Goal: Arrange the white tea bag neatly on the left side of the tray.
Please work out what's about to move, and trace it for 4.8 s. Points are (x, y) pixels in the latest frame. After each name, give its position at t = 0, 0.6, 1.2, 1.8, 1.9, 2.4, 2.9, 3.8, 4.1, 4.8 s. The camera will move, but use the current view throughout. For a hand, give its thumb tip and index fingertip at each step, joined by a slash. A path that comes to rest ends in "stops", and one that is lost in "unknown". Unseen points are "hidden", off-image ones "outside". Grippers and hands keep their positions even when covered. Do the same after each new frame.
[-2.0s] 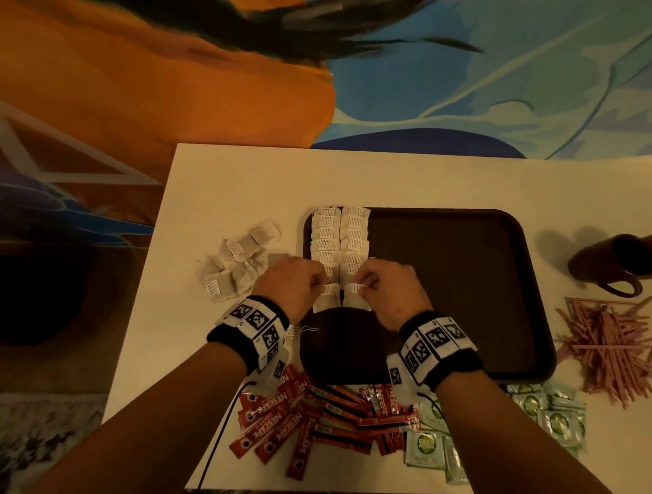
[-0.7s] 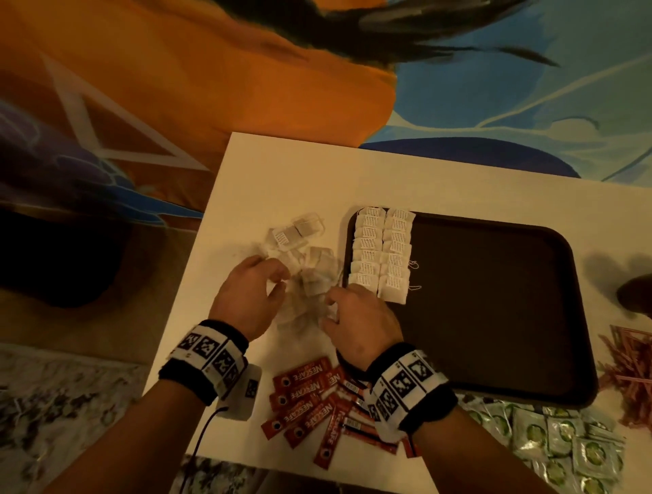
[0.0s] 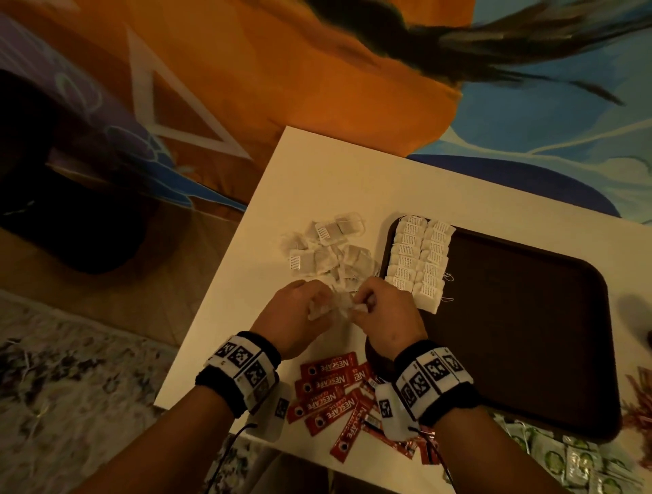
white tea bag: (343, 306) (349, 307) (362, 300) (390, 312) (394, 312) (395, 300) hidden hidden hidden hidden
white tea bag: hidden hidden hidden hidden hidden hidden (324, 297) (348, 292) (375, 295) (410, 308)
left hand: (334, 317)/(333, 300) (351, 308)/(348, 304) (355, 290)/(353, 291) (368, 295)/(367, 293) (365, 297)/(364, 296) (358, 297)/(358, 296) (317, 299)/(317, 283) (347, 290)/(348, 285) (375, 296)/(373, 289) (403, 300)/(401, 298)
right hand: (351, 312)/(356, 304) (352, 314)/(354, 289) (366, 311)/(363, 299) (397, 309)/(398, 320) (399, 309)/(401, 321) (402, 298)/(412, 303) (365, 294)/(368, 292) (359, 296)/(354, 286) (386, 293)/(384, 294) (421, 299)/(420, 297)

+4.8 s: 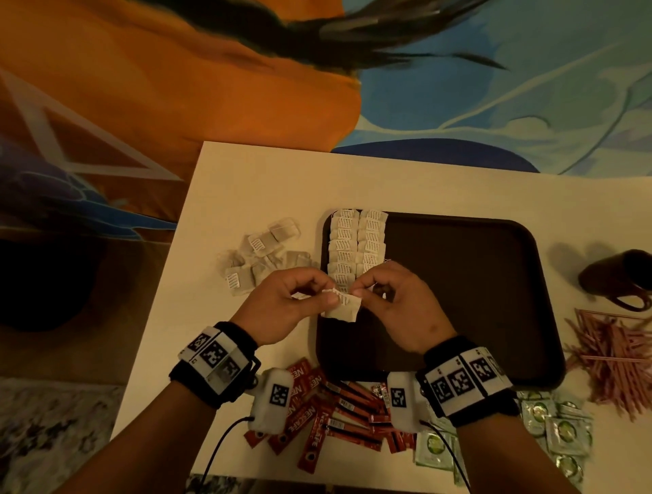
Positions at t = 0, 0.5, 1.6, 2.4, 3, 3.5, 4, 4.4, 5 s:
white tea bag: (342, 306) (359, 303) (368, 298) stops
white tea bag: (239, 279) (239, 279) hidden (224, 290) (224, 311) (266, 319) (290, 323) (322, 329) (350, 348)
white tea bag: hidden hidden hidden (276, 323) (265, 329) (293, 315) (305, 328) (352, 320) (379, 341)
left hand: (334, 299)/(333, 298) (351, 294)/(349, 293) (279, 293)/(281, 281) (234, 292)/(225, 291) (233, 317)/(229, 304) (272, 331)/(273, 314) (294, 333)/(296, 313) (320, 325)/(319, 318) (351, 348)/(349, 344)
right hand: (354, 294)/(352, 292) (376, 310)/(365, 283) (373, 289)/(381, 283) (281, 324)/(281, 305) (264, 336)/(266, 318) (282, 335)/(292, 307) (301, 320)/(312, 321) (356, 324)/(362, 320) (375, 342)/(373, 337)

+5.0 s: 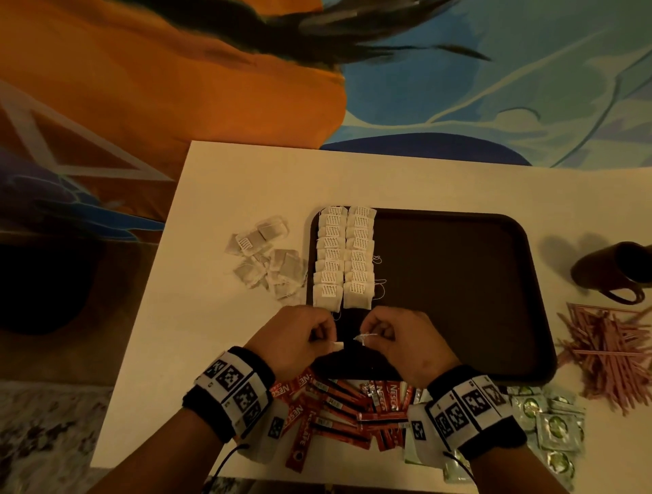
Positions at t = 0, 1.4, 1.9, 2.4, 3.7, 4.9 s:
white tea bag: (335, 346) (330, 303) (331, 306) (323, 307) stops
white tea bag: (365, 338) (356, 302) (354, 302) hidden (355, 307) (355, 307)
white tea bag: hidden hidden hidden hidden (211, 297) (336, 356)
white tea bag: hidden hidden hidden hidden (260, 305) (365, 358)
left hand: (337, 346)/(335, 342) (324, 309)/(325, 299) (323, 315)/(332, 308) (276, 291)/(280, 282) (221, 288)/(225, 287) (335, 351)/(334, 347)
right hand: (361, 340)/(359, 334) (356, 308)/(359, 297) (353, 317)/(350, 309) (323, 299)/(323, 292) (260, 313)/(259, 310) (370, 356)/(352, 338)

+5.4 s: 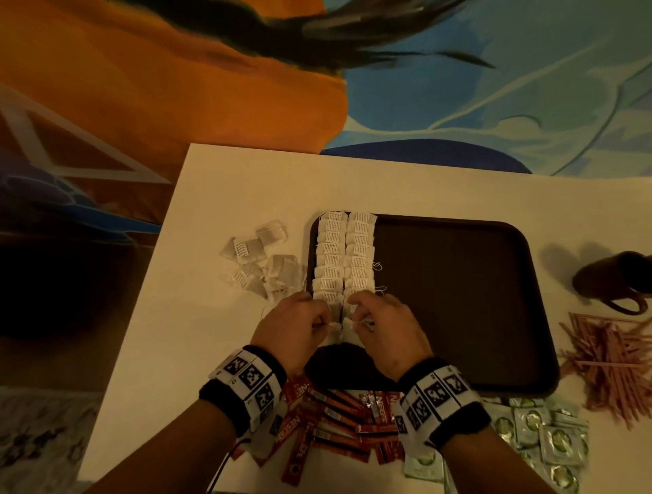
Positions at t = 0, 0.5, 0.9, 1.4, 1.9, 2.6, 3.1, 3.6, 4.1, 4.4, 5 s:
white tea bag: hidden hidden hidden hidden (239, 252) (241, 254) (322, 329) (329, 347) (329, 342) stops
white tea bag: hidden hidden hidden hidden hidden (291, 268) (356, 334) (358, 350) (356, 342) stops
left hand: (329, 324)/(332, 320) (325, 337)/(329, 324) (322, 338)/(330, 325) (275, 299)/(278, 287) (243, 261)/(242, 245) (243, 256)/(241, 255) (321, 336)/(320, 328) (328, 336)/(331, 333) (323, 344)/(327, 333) (323, 355)/(328, 341) (321, 351)/(326, 337)
right hand: (357, 323)/(346, 302) (359, 343)/(354, 324) (361, 341)/(352, 324) (319, 305)/(314, 286) (299, 291)/(291, 272) (303, 272)/(295, 259) (361, 340)/(359, 333) (365, 341)/(359, 335) (365, 340)/(365, 323) (360, 352)/(358, 338) (359, 348)/(358, 335)

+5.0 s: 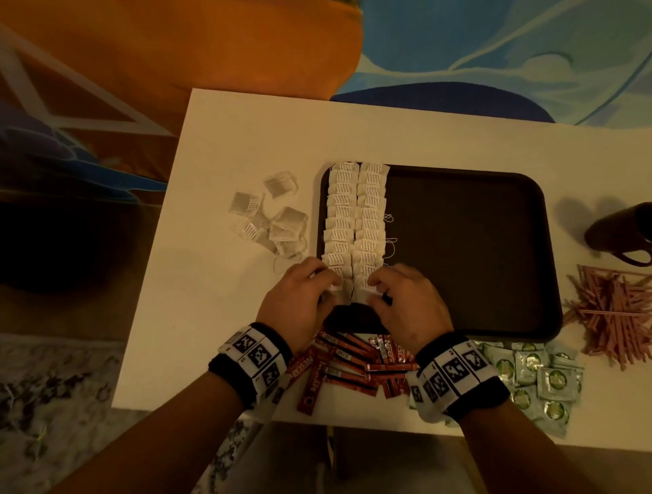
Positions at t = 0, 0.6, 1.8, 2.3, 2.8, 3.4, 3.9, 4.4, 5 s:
white tea bag: (246, 204) (246, 204) (247, 221) (258, 232) (271, 242) (343, 315) (343, 301) stops
white tea bag: (290, 221) (290, 221) (283, 220) (317, 221) (336, 229) (370, 314) (371, 301) (365, 299) (363, 299)
left hand: (333, 297)/(338, 285) (257, 233)/(258, 225) (230, 197)/(241, 200) (250, 214)/(257, 209) (268, 236)/(273, 233) (344, 307)/(347, 303) (337, 302)/(345, 290) (341, 316)/(343, 311) (340, 307)/(343, 301)
right hand: (369, 295)/(369, 283) (306, 241)/(306, 231) (294, 216)/(292, 217) (312, 217)/(319, 217) (339, 228)/(344, 226) (371, 305)/(369, 306) (375, 303)/(377, 287) (364, 313)/(361, 306) (363, 308)/(362, 304)

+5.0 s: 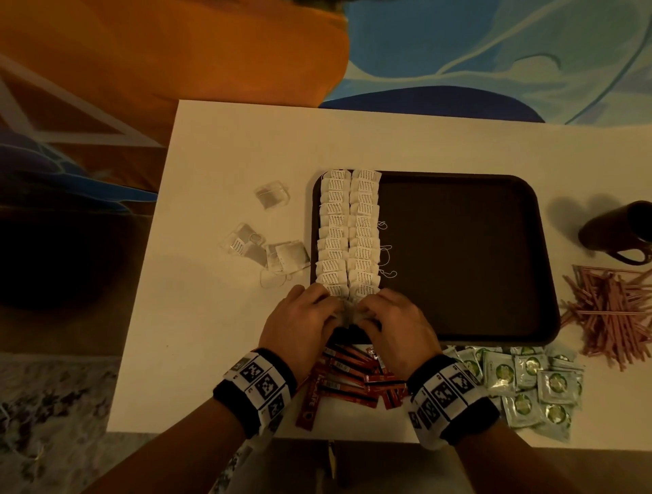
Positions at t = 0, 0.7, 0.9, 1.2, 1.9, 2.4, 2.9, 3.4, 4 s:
white tea bag: (341, 311) (341, 298) (343, 297) (339, 296) (335, 296) (335, 296) hidden hidden hidden
white tea bag: (360, 310) (361, 298) (362, 297) (365, 297) (365, 297) (365, 297) hidden hidden hidden
white tea bag: (291, 256) (291, 256) (291, 256) (291, 256) (291, 256) (291, 256) (283, 259) (283, 264) (284, 269)
left hand: (336, 318)/(339, 312) (333, 304)/(336, 295) (334, 303)/(336, 292) (336, 300)/(335, 288) (310, 291)/(314, 279) (303, 295)/(306, 285) (260, 273)/(264, 253) (271, 266)/(275, 255) (258, 277)/(266, 266)
right hand: (360, 319)/(359, 315) (362, 306)/(357, 296) (360, 304)/(357, 294) (374, 274)/(373, 260) (384, 202)/(388, 189) (381, 205)/(384, 185) (291, 265)/(287, 254) (285, 257)/(287, 250) (294, 269)/(284, 264)

